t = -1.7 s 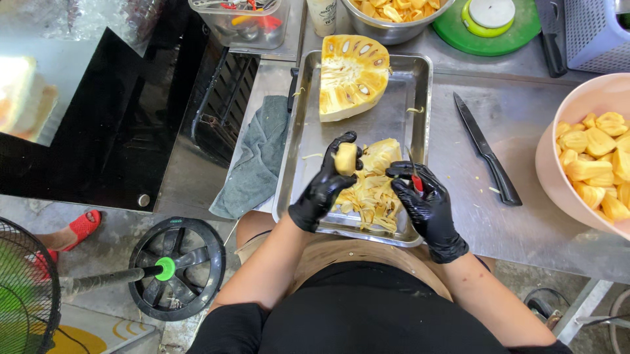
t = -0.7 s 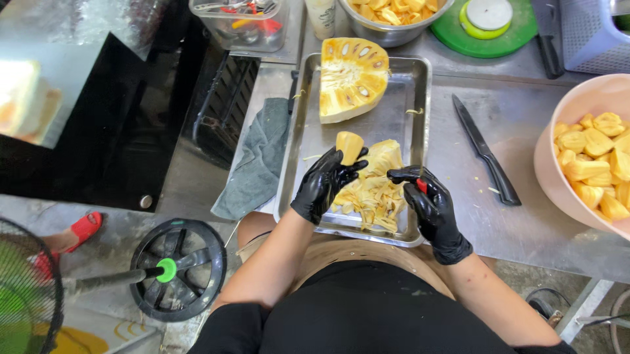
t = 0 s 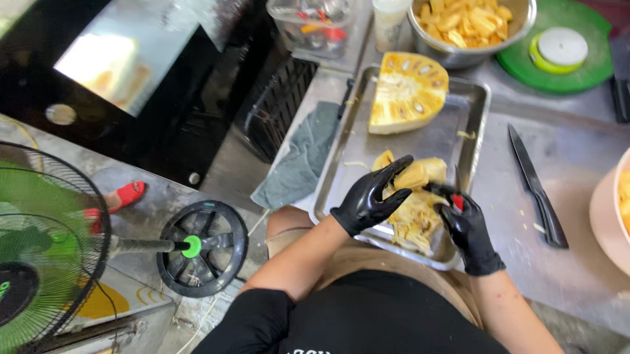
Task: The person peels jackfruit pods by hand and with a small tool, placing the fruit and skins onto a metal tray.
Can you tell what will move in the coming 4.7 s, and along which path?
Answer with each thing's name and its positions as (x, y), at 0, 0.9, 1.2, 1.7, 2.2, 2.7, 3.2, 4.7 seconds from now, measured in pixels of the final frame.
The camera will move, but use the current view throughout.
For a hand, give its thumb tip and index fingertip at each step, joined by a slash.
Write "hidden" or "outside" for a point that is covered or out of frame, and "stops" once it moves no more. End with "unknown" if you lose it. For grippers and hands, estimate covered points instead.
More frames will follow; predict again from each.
small red-handled knife: (458, 197) (620, 215) (459, 221) (466, 201) (434, 191) (439, 187) (429, 199) (430, 180)
small yellow jackfruit pod: (411, 176) outside hidden hidden hidden hidden hidden hidden
pale yellow jackfruit pod: (383, 160) (377, 164) (386, 158) (388, 161) (398, 181) (407, 174) (383, 150) (418, 189)
left hand: (408, 195)/(408, 158) (374, 175)/(384, 149) (383, 172)/(394, 142) (383, 162)/(393, 145) (388, 170)/(412, 162) (402, 179)/(401, 152) (364, 146)/(389, 144) (402, 209)/(420, 154)
right hand: (438, 205)/(439, 192) (602, 204)/(612, 189) (450, 218)/(444, 194) (472, 208)/(456, 194) (414, 213)/(432, 171) (420, 187)/(427, 176) (407, 209)/(408, 193) (425, 208)/(424, 168)

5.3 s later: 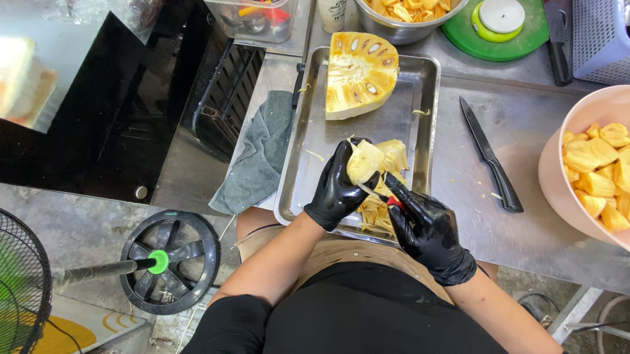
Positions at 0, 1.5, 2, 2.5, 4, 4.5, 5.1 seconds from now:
small red-handled knife: (382, 198) (387, 183) (391, 179) (400, 169) (367, 196) (418, 160) (422, 163)
pale yellow jackfruit pod: (363, 163) (366, 177) (365, 178) (357, 176) (361, 182) (359, 181) (344, 139)
left hand: (381, 178)/(369, 145) (378, 186)/(371, 158) (373, 190)/(369, 161) (372, 190)/(368, 148) (363, 193)/(365, 176) (366, 196)/(359, 170) (370, 147)/(358, 123)
right hand: (392, 207)/(391, 180) (389, 196)/(388, 164) (394, 190)/(390, 160) (408, 181)/(396, 175) (365, 207)/(371, 186) (404, 172)/(398, 166) (406, 175)/(400, 165)

